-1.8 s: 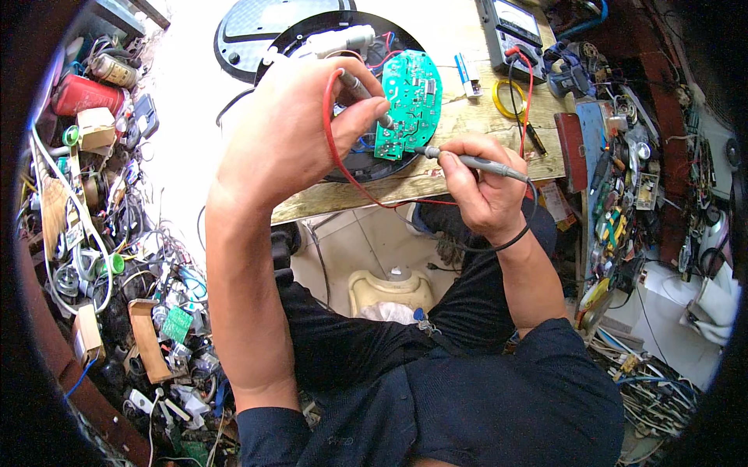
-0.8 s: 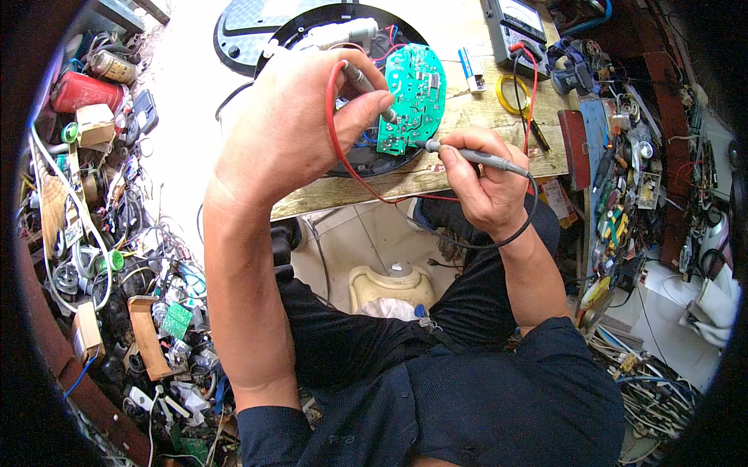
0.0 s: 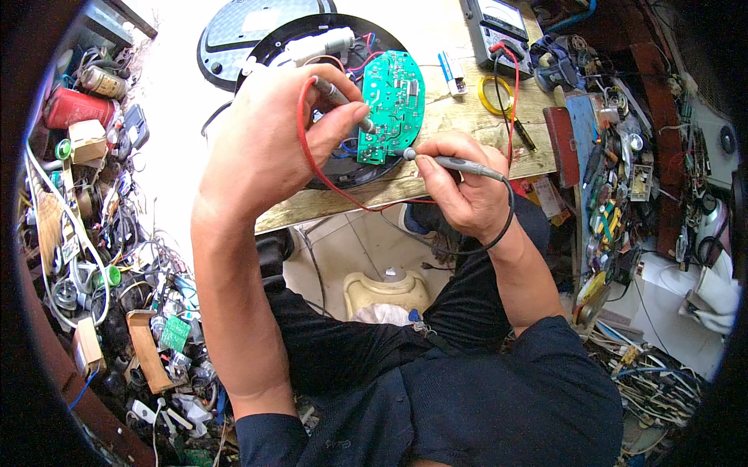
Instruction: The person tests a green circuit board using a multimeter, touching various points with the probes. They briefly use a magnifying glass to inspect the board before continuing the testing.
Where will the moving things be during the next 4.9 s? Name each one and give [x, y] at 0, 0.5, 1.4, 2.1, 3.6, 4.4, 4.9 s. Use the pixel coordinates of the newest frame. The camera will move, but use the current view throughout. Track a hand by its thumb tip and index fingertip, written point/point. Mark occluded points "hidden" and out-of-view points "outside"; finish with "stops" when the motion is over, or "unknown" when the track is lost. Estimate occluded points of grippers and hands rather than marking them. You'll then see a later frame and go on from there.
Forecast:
multimeter probe with black lead: [451, 161] [449, 162] [441, 167] [447, 164] [448, 167] stops

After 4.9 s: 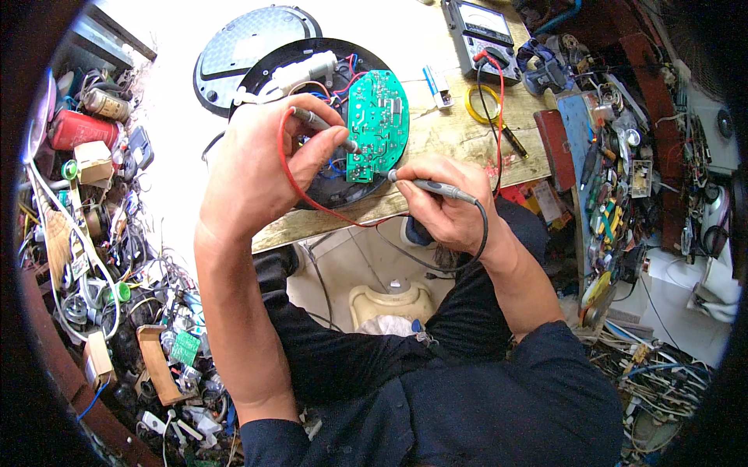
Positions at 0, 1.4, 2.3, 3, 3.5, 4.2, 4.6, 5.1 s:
multimeter probe with red lead: [323, 126] [329, 121] [327, 125] [324, 127] [327, 127] [334, 117] [337, 113] [338, 112]
left hand: [340, 134]/[332, 128] [345, 126]/[335, 120] [345, 130]/[335, 126] [342, 134]/[331, 130] [346, 133]/[334, 129] [349, 126]/[336, 119] stops

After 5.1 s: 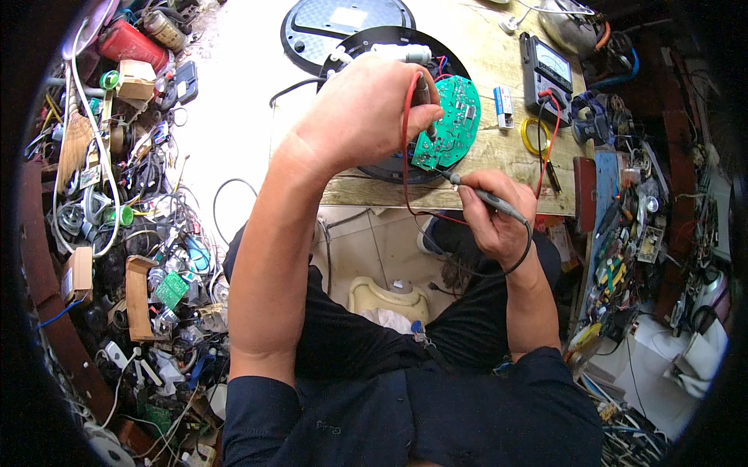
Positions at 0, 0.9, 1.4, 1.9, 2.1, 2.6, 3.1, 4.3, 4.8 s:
multimeter probe with black lead: [484, 196] [484, 205] [477, 206] [474, 207] [473, 208] [472, 205] stops
right hand: [463, 190]/[466, 182] [461, 200]/[467, 188] [460, 204]/[467, 193] [457, 204]/[462, 197] [457, 203]/[462, 194] [454, 200]/[459, 189] [450, 200]/[453, 188] stops

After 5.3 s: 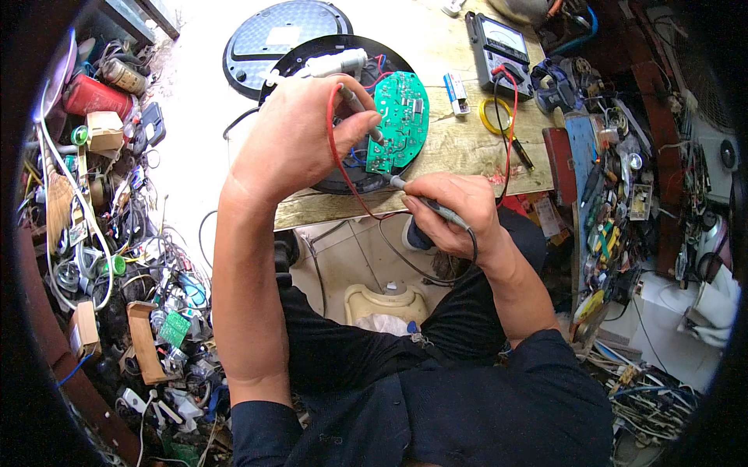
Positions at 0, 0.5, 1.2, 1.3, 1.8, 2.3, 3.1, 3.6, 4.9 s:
multimeter probe with red lead: [358, 109] [361, 109] [360, 109] [359, 108] [359, 108] [360, 106] [355, 106] [338, 117] [489, 245]
multimeter probe with black lead: [428, 202] [429, 202] [429, 203] [428, 203] [438, 204] [460, 201] [500, 177] [542, 224] [519, 247]
left hand: [374, 114]/[362, 110] [373, 119]/[363, 113] [374, 119]/[363, 113] [373, 117]/[360, 112] [372, 116]/[360, 112] [377, 115]/[364, 108] [371, 118]/[360, 111] [353, 129]/[351, 115] [471, 258]/[484, 244]
right hand: [409, 200]/[411, 190] [409, 200]/[410, 190] [408, 203]/[410, 190] [408, 203]/[409, 190] [418, 201]/[418, 189] [446, 198]/[447, 187] [491, 171]/[491, 155] [525, 214]/[531, 199] [504, 248]/[511, 227]

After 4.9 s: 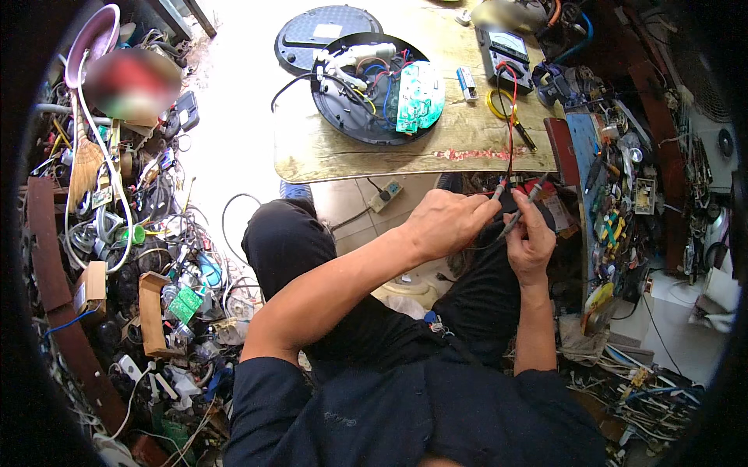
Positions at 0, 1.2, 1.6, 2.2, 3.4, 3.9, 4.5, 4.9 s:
multimeter probe with red lead: [496, 196] [510, 205] [533, 180] [519, 72] [528, 98] stops
multimeter probe with black lead: [524, 207] [513, 203] [533, 183] [519, 79] [534, 100] stops
black power cord: [351, 218] [351, 218] [351, 218] [351, 218] [351, 218] [351, 218] [271, 126] [276, 123]
left hand: [481, 221]/[493, 207] [473, 230]/[504, 209] [466, 205]/[477, 175] [451, 222]/[455, 199] [414, 301]/[418, 296] [414, 305]/[411, 305] [422, 307]/[417, 306] [426, 304]/[421, 300]
right hand: [512, 220]/[516, 196] [502, 214]/[503, 191] [530, 172]/[534, 159] [530, 88]/[535, 85] [375, 230]/[380, 225] [383, 207]/[386, 200] [387, 193]/[392, 188] [390, 187]/[395, 183]

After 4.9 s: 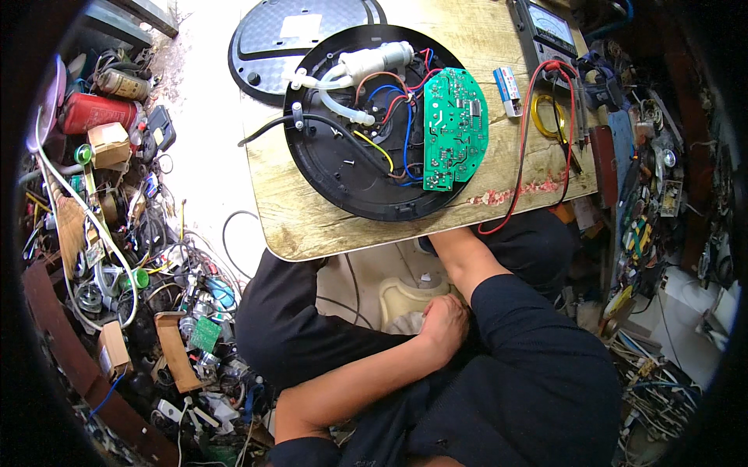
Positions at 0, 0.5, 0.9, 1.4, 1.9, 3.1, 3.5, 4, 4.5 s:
multimeter probe with red lead: [577, 112] [577, 112] [577, 112] [577, 112] [577, 112] [577, 112] [563, 101] [604, 95] [508, 228]
multimeter probe with black lead: [584, 112] [584, 112] [584, 112] [584, 112] [584, 112] [584, 112] [573, 102] [617, 102] [530, 253]
black power cord: [262, 130] [348, 248] [263, 129] stops
left hand: [450, 323]/[445, 317] [444, 310]/[447, 303] [444, 293]/[435, 290] [370, 55]/[371, 36] [300, 71]/[298, 55] [293, 63]/[293, 44] [322, 57]/[325, 42] [343, 69]/[341, 48] [486, 254]/[548, 219]
right hand: [401, 182]/[407, 175] [360, 234]/[364, 221] [471, 248]/[467, 236] [516, 128]/[522, 121] [496, 149]/[509, 134] [595, 97]/[592, 96] [566, 112]/[577, 103] [596, 91]/[603, 74] [498, 213]/[499, 182]

